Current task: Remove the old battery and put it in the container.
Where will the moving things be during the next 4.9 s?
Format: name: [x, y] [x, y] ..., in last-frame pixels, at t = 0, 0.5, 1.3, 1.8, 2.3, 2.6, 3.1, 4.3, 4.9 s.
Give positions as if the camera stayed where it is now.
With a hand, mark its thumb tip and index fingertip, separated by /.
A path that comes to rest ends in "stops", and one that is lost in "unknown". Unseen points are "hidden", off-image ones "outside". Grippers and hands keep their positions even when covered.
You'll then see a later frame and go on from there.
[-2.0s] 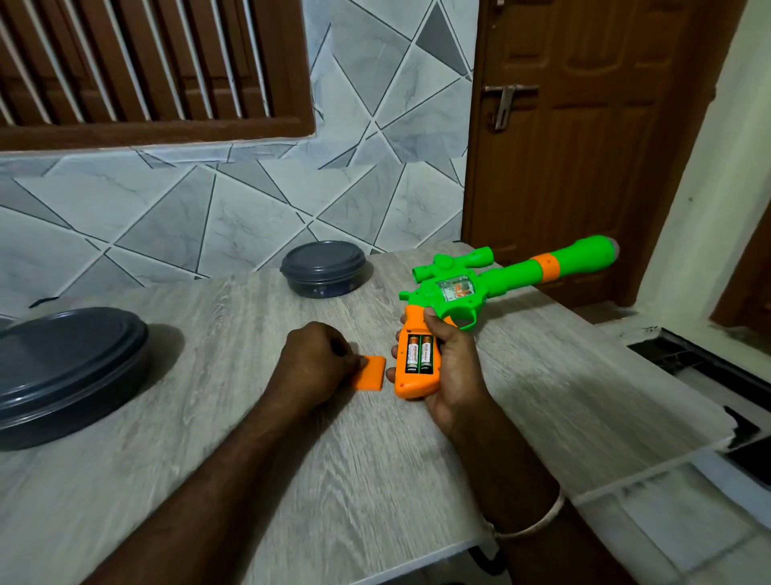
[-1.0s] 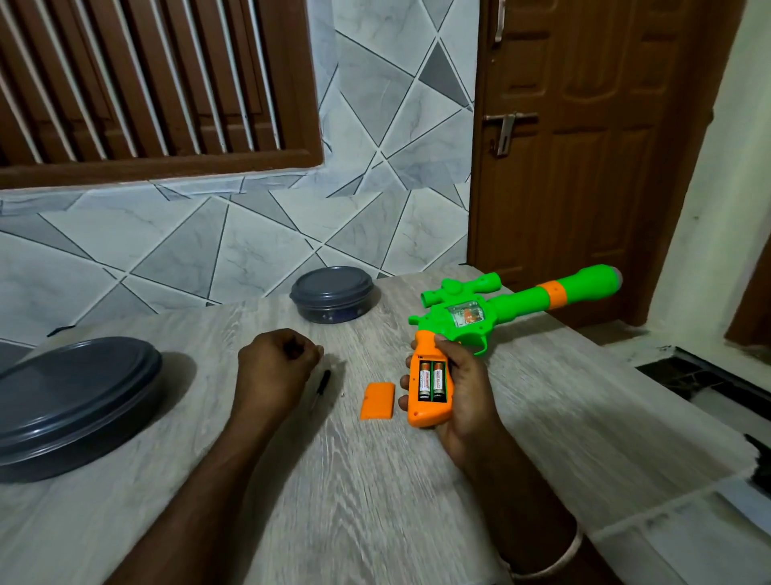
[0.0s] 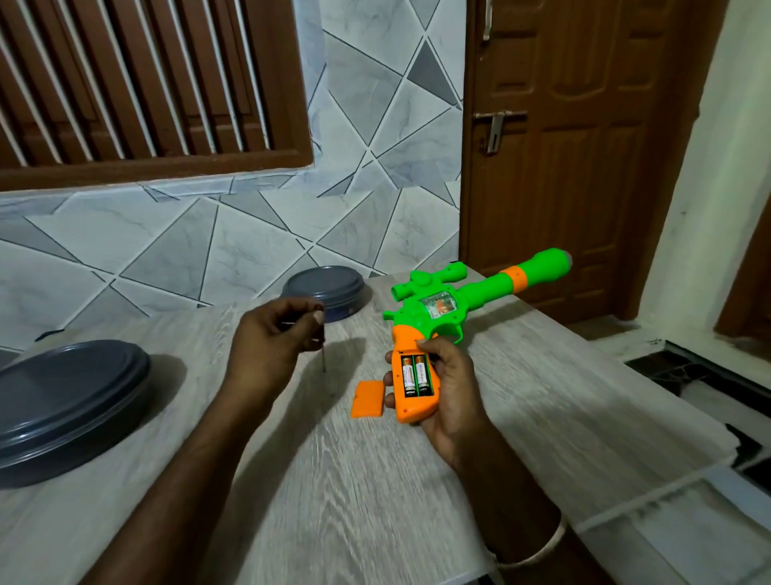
green and orange toy gun: [446, 306] [433, 307] [427, 309] [419, 309] [428, 310] [431, 308] [432, 295] [433, 308] [424, 308]
small black screwdriver: [323, 341] [388, 339] [380, 340] [373, 340] [352, 338] [373, 378] [366, 371] [303, 363] [383, 345]
AA battery: [408, 375] [408, 375] [408, 375] [396, 381] [402, 377] [402, 377] [398, 377] [302, 415] [302, 415]
left hand: [313, 317]/[319, 308] [376, 323]/[379, 313] [388, 341]/[392, 326] [368, 332]/[370, 325] [350, 316]/[347, 298] [383, 350]/[391, 351] [405, 366]/[391, 373] [307, 332]/[312, 322] [389, 342]/[388, 329]
right hand: [414, 343]/[387, 357] [408, 354]/[381, 348] [395, 368]/[375, 367] [394, 355]/[376, 361] [400, 352]/[382, 358] [399, 350]/[386, 360] [400, 324]/[382, 335] [408, 337]/[379, 357] [401, 337]/[378, 348]

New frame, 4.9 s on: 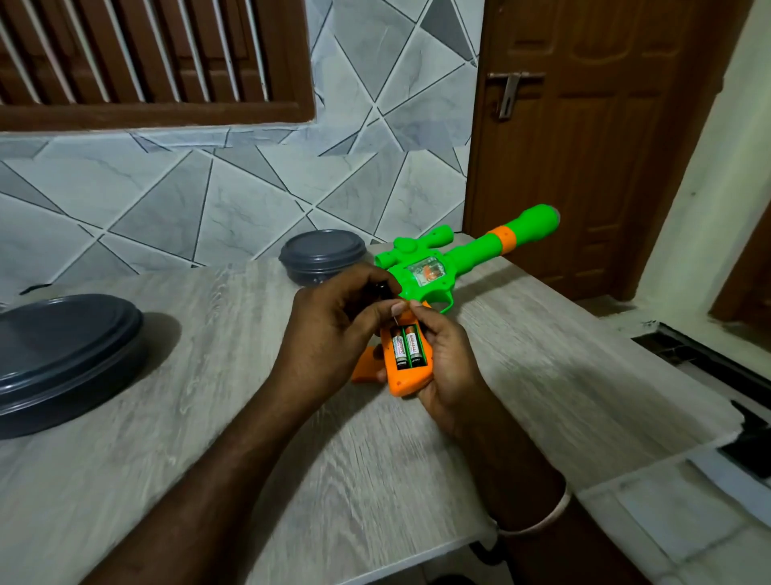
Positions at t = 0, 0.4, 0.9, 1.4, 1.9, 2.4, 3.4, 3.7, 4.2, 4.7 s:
green and orange toy gun: [434, 271] [432, 271] [423, 272] [428, 271] [449, 265] [462, 265] [450, 267] [436, 268] [438, 272] [441, 273]
small black screwdriver: [390, 306] [388, 306] [366, 304] [366, 303] [381, 359] [365, 338] [335, 297] [387, 291] [392, 307] [390, 315]
AA battery: [400, 347] [400, 347] [395, 351] [398, 349] [406, 339] [360, 317] [328, 384] stops
left hand: [396, 304]/[396, 291] [390, 300]/[391, 285] [360, 289]/[366, 280] [354, 285]/[361, 276] [413, 331]/[395, 330] [361, 298]/[353, 312] [341, 289]/[335, 265] [394, 298]/[388, 284] [404, 308]/[403, 300] [400, 316]/[402, 308]
right hand: [408, 300]/[383, 311] [404, 303]/[381, 312] [394, 309]/[371, 327] [387, 318]/[376, 334] [396, 310]/[382, 305] [407, 297]/[402, 305] [413, 296]/[386, 318] [412, 295]/[384, 308] [412, 299]/[386, 302] [412, 297]/[383, 300]

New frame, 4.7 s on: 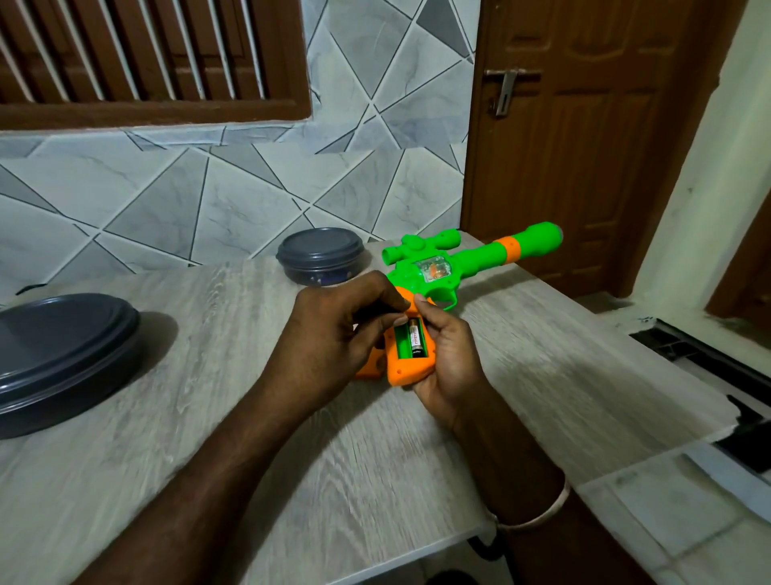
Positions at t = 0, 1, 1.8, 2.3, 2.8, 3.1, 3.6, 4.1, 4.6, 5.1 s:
green and orange toy gun: [438, 270] [429, 268] [426, 269] [427, 269] [416, 268] [423, 270] [439, 262] [456, 259] [461, 260] [453, 263]
small black screwdriver: [388, 312] [374, 306] [375, 303] [369, 301] [372, 301] [368, 299] [388, 355] [361, 380] [337, 404] [336, 403]
AA battery: [416, 338] [416, 338] [409, 344] [411, 340] [407, 347] [410, 340] [416, 336] [369, 305] [327, 407] [324, 407]
left hand: [398, 314]/[399, 306] [361, 294]/[357, 285] [366, 291]/[363, 285] [354, 288]/[356, 284] [360, 286]/[363, 285] [353, 282]/[356, 278] [417, 324]/[401, 317] [365, 294]/[360, 303] [356, 380]/[338, 393] [358, 383]/[335, 390]
right hand: [410, 294]/[381, 297] [403, 297]/[368, 306] [394, 301]/[365, 306] [398, 299]/[368, 313] [389, 305]/[361, 317] [393, 302]/[367, 317] [401, 295]/[379, 299] [411, 288]/[388, 305] [418, 292]/[396, 302] [414, 295]/[391, 306]

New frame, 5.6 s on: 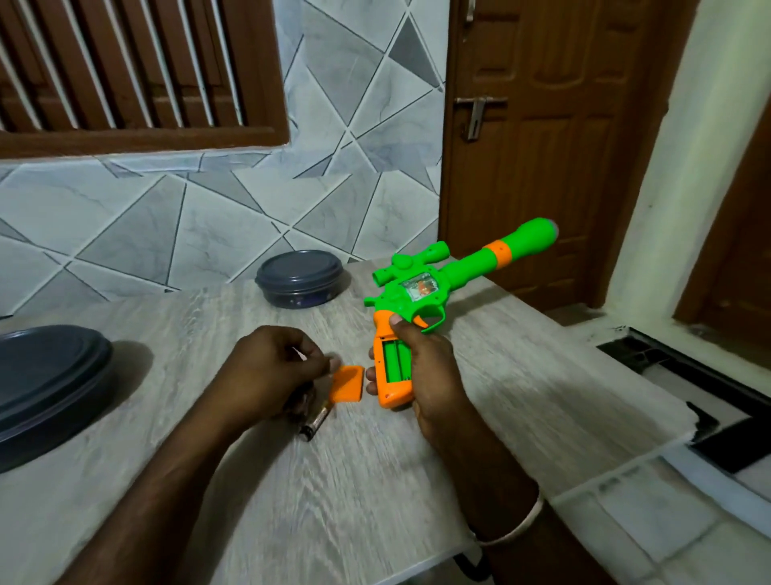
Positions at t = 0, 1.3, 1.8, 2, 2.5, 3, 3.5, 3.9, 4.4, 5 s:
green and orange toy gun: [425, 287] [501, 308] [502, 304] [519, 293] [473, 318] [471, 321] [472, 324] [467, 328] stops
small black screwdriver: [307, 392] [355, 426] [352, 444] stops
large round translucent container: [51, 422] [51, 422] [51, 422] [51, 422] [51, 422] [51, 422] [51, 422] [51, 422] outside outside
large round gray lid: [42, 374] [42, 374] [42, 374] [42, 374] [42, 374] [42, 374] [42, 374] [42, 374] outside outside
left hand: [335, 358]/[322, 369] [380, 430]/[355, 417] [440, 350]/[429, 347] [515, 365]/[485, 323] [533, 387]/[513, 330] [537, 388]/[506, 332] [478, 342]/[449, 317] [194, 330]/[181, 324] outside outside
right hand: [384, 315]/[376, 338] [478, 325]/[493, 340] [480, 319]/[496, 334] [500, 306]/[515, 314] [483, 325]/[525, 351] [486, 328]/[517, 360] [495, 298]/[498, 318] [303, 329]/[295, 343] [144, 357]/[149, 359] [80, 388]/[102, 381]

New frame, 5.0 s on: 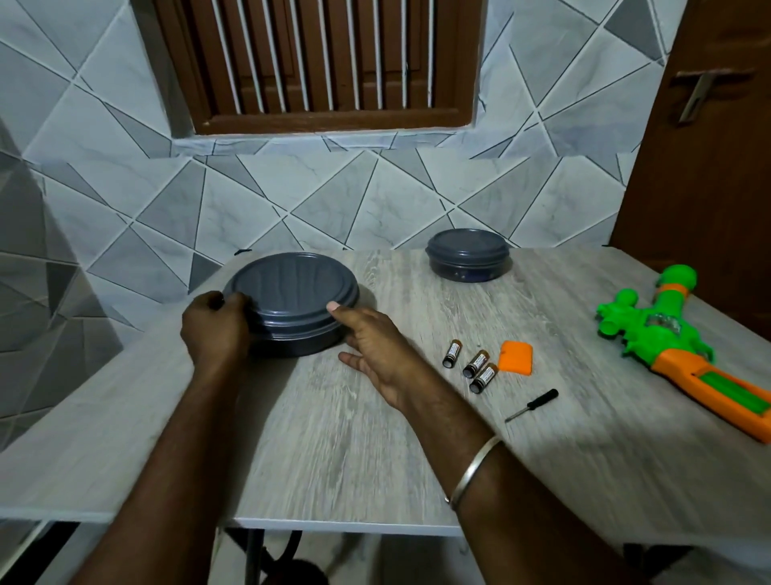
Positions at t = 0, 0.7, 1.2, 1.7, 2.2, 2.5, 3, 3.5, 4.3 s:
large round translucent container: [293, 323] [463, 331] [651, 367] [644, 362] [650, 365] [656, 363] [625, 357] [653, 360] [631, 349]
large round gray lid: [292, 287] [459, 278] [636, 318] [624, 320] [627, 325] [626, 322] [625, 314] [583, 283] [407, 298]
left hand: [244, 293]/[250, 300] [362, 273]/[375, 282] [517, 269]/[518, 286] [557, 269]/[514, 291] [552, 280]/[515, 300] [544, 285]/[513, 300] [524, 271]/[533, 295] [487, 246]/[502, 259] [437, 301]/[424, 284]
right hand: [330, 304]/[334, 304] [522, 250]/[507, 252] [693, 305]/[655, 292] [696, 311]/[657, 299] [732, 324]/[671, 302] [735, 316]/[677, 294] [749, 316]/[672, 293] [700, 326]/[668, 311] [689, 334]/[646, 330]

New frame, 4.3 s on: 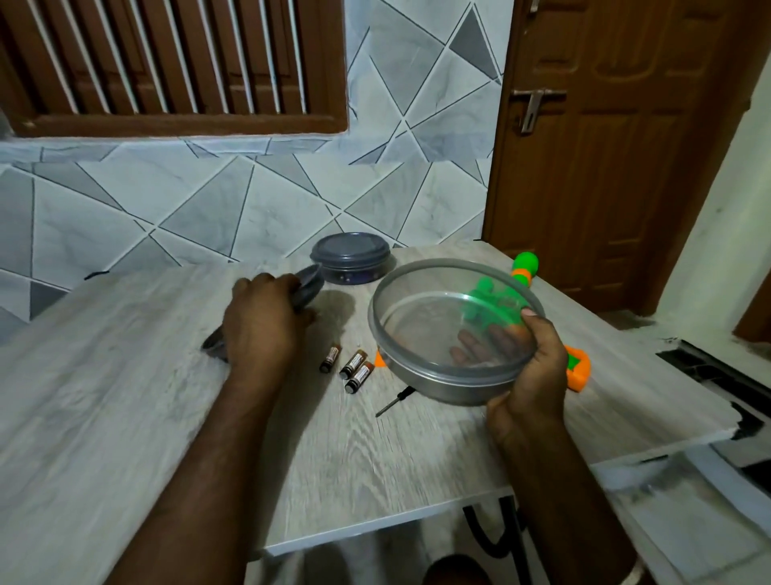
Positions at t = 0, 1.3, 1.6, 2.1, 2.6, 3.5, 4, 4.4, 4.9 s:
AA battery: [353, 364] hidden hidden hidden hidden [459, 315] [465, 379] hidden hidden
AA battery: [359, 378] [359, 378] [356, 360] hidden hidden hidden [454, 329] hidden hidden
large round gray lid: [271, 309] [264, 327] [264, 327] [264, 327] [264, 327] [264, 327] [264, 327] [260, 327] [279, 295]
left hand: [310, 308]/[295, 292] [363, 322]/[342, 349] [371, 360]/[352, 355] [361, 359]/[345, 352] [351, 347]/[349, 335] [455, 310]/[474, 296] [466, 337]/[480, 310] [317, 312]/[308, 306] [314, 288]/[306, 283]
right hand: [514, 311]/[489, 312] [527, 317]/[509, 309] [522, 317]/[501, 312] [515, 317]/[501, 307] [517, 317]/[505, 305] [513, 317]/[497, 304] [517, 315]/[504, 303] [518, 312]/[499, 306] [512, 315]/[497, 307]

